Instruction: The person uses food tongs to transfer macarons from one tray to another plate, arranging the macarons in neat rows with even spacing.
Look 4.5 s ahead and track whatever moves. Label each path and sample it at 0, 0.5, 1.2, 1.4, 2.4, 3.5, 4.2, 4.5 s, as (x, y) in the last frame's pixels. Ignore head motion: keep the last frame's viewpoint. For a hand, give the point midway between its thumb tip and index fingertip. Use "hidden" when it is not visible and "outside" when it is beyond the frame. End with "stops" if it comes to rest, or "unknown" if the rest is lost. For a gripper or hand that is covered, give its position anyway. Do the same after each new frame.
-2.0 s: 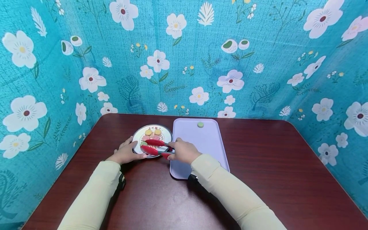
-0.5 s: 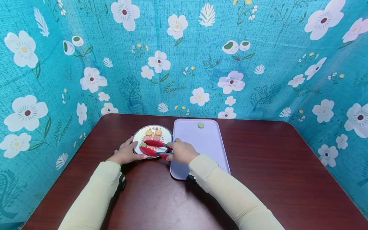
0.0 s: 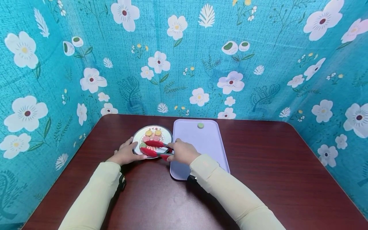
red-tipped metal tongs: (160, 150) (164, 150) (169, 150) (172, 149) (183, 147) (198, 142) (206, 140) (207, 139)
right hand: (170, 153) (173, 153) (181, 154) (184, 154) (194, 152) (210, 147) (218, 145) (220, 145)

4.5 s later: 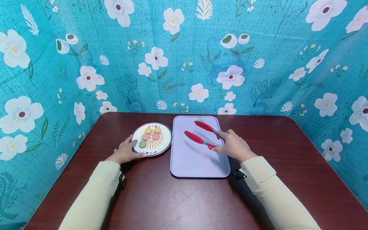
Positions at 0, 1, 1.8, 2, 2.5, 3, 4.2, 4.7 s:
red-tipped metal tongs: (207, 136) (212, 130) (214, 129) stops
right hand: (219, 141) (223, 135) stops

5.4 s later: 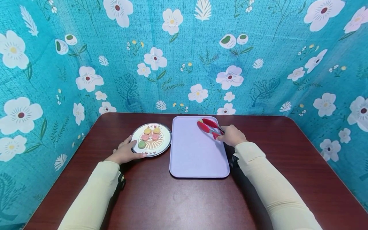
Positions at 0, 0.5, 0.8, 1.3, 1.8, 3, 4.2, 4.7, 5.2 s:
red-tipped metal tongs: (214, 129) (214, 129) (214, 129) (213, 129) (212, 130) (207, 132) (201, 135) (198, 138) (195, 140)
green macaron: (201, 121) (201, 121) (200, 121) (200, 121) (197, 121) (191, 123) (183, 126) (179, 130) (176, 132)
right hand: (223, 133) (223, 133) (224, 134) (223, 134) (222, 135) (217, 137) (211, 141) (207, 144) (204, 145)

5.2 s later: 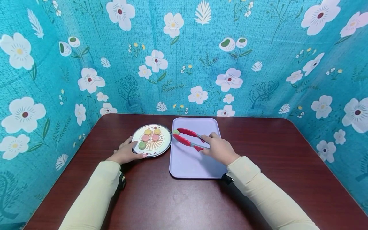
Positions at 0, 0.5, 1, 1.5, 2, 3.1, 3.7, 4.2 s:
red-tipped metal tongs: (194, 141) (191, 141) (190, 141) (188, 143) (186, 144) (181, 146) (176, 147) (174, 148)
green macaron: (176, 132) (173, 133) (172, 134) (169, 136) (167, 137) (161, 141) (158, 143) (155, 144)
right hand: (204, 146) (202, 146) (200, 147) (198, 148) (196, 149) (190, 151) (186, 151) (183, 152)

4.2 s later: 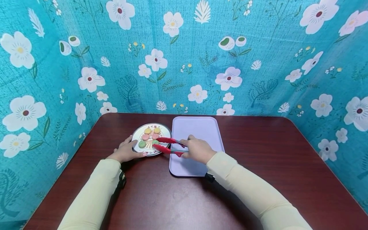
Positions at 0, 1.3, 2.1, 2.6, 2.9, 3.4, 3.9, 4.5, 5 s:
red-tipped metal tongs: (174, 146) (171, 145) (169, 145) (169, 146) (169, 145) (174, 145) (179, 146) (185, 144) (194, 142)
right hand: (183, 151) (180, 149) (179, 149) (179, 150) (180, 149) (185, 149) (190, 150) (197, 149) (205, 147)

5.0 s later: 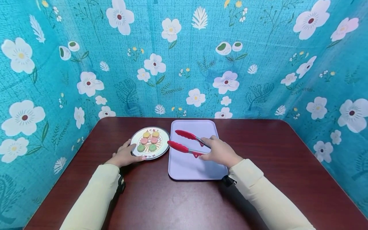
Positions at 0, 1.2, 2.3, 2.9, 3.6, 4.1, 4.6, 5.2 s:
red-tipped metal tongs: (192, 144) (209, 137) (218, 136) (223, 136) (228, 135) (232, 136) (235, 136) (239, 135)
right hand: (203, 149) (219, 144) (228, 143) (233, 143) (237, 142) (239, 143) (243, 143) (246, 143)

